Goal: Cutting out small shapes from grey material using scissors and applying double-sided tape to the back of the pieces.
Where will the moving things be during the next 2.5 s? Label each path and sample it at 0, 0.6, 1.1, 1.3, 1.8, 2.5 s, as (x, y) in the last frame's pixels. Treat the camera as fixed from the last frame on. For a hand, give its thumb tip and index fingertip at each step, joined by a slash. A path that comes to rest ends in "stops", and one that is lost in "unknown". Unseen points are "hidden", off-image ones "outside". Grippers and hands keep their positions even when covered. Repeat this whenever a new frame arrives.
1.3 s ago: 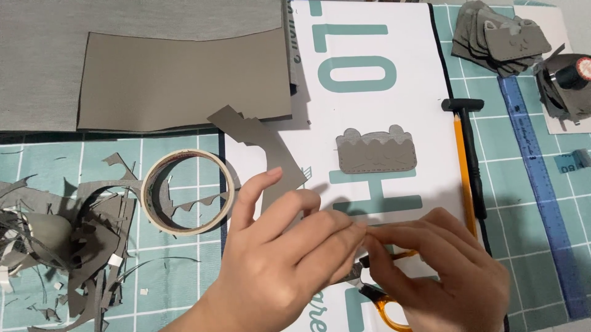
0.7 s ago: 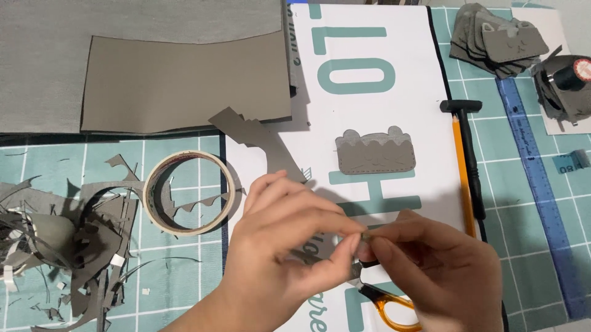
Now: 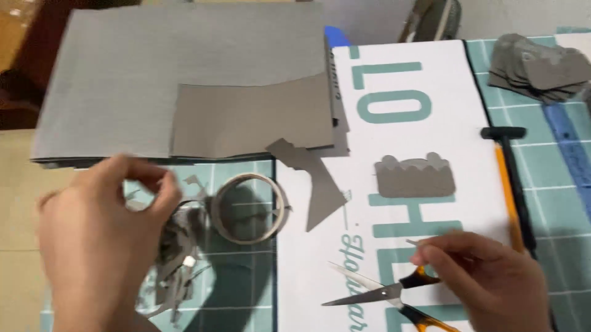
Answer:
tiny grey cut-out piece: (413, 243) (411, 242) (404, 271) (393, 269) (394, 267) (398, 269)
left hand: (173, 185)/(170, 189) (143, 204)/(152, 200) (367, 249)/(377, 256) (390, 265)/(388, 281) (387, 264)/(384, 274) (393, 266)/(380, 274)
right hand: (428, 251)/(424, 255) (428, 248)/(423, 253) (413, 284)/(419, 268) (410, 284)/(403, 272) (396, 275)/(400, 273) (405, 268)/(408, 281)

